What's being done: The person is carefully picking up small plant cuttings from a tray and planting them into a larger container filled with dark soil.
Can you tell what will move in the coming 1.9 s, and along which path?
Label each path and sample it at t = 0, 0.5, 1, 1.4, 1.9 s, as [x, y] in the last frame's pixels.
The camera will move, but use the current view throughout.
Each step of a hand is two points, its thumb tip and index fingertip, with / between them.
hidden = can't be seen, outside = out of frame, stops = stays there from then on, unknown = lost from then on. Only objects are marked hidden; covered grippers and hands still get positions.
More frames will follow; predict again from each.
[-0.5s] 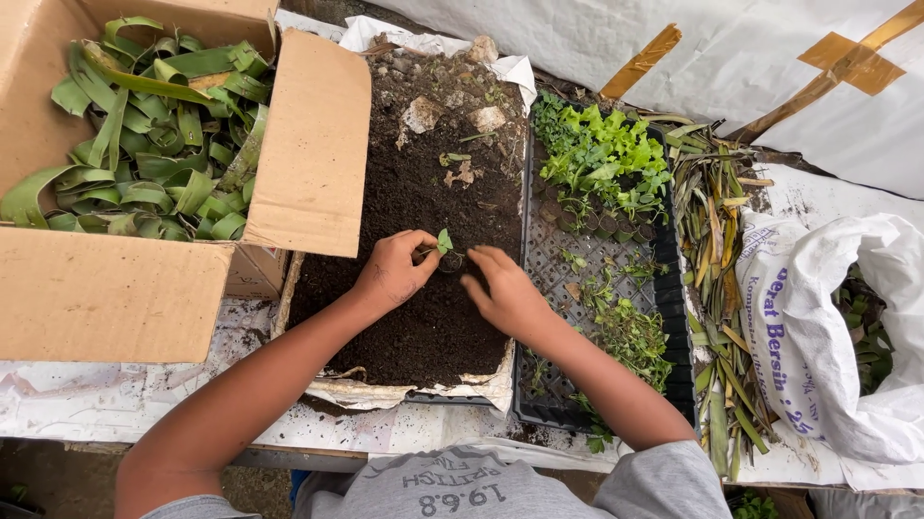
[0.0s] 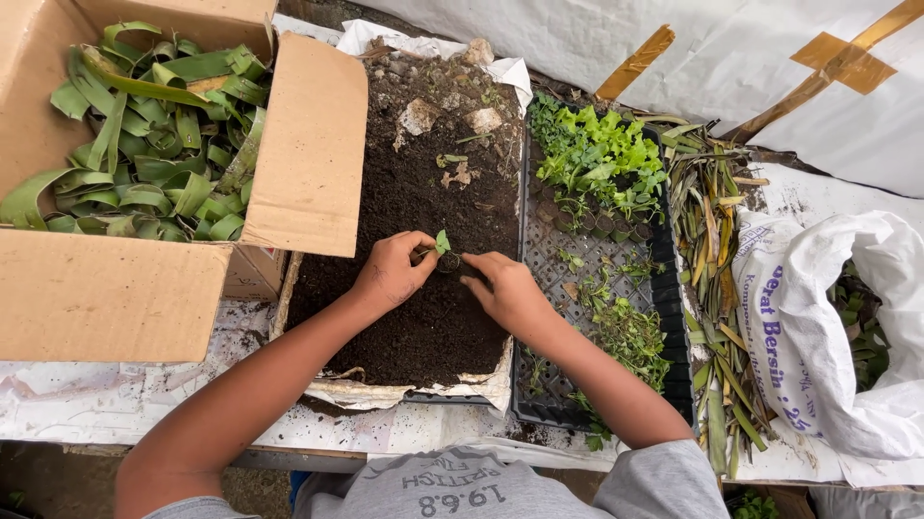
left hand: [434, 252]/[434, 248] [438, 249]/[436, 251] [437, 249]/[435, 252] [433, 248]/[432, 253] [426, 231]/[433, 245]
right hand: [470, 278]/[464, 254] [457, 315]/[455, 292] [430, 297]/[448, 248] [429, 306]/[449, 244] [443, 287]/[455, 241]

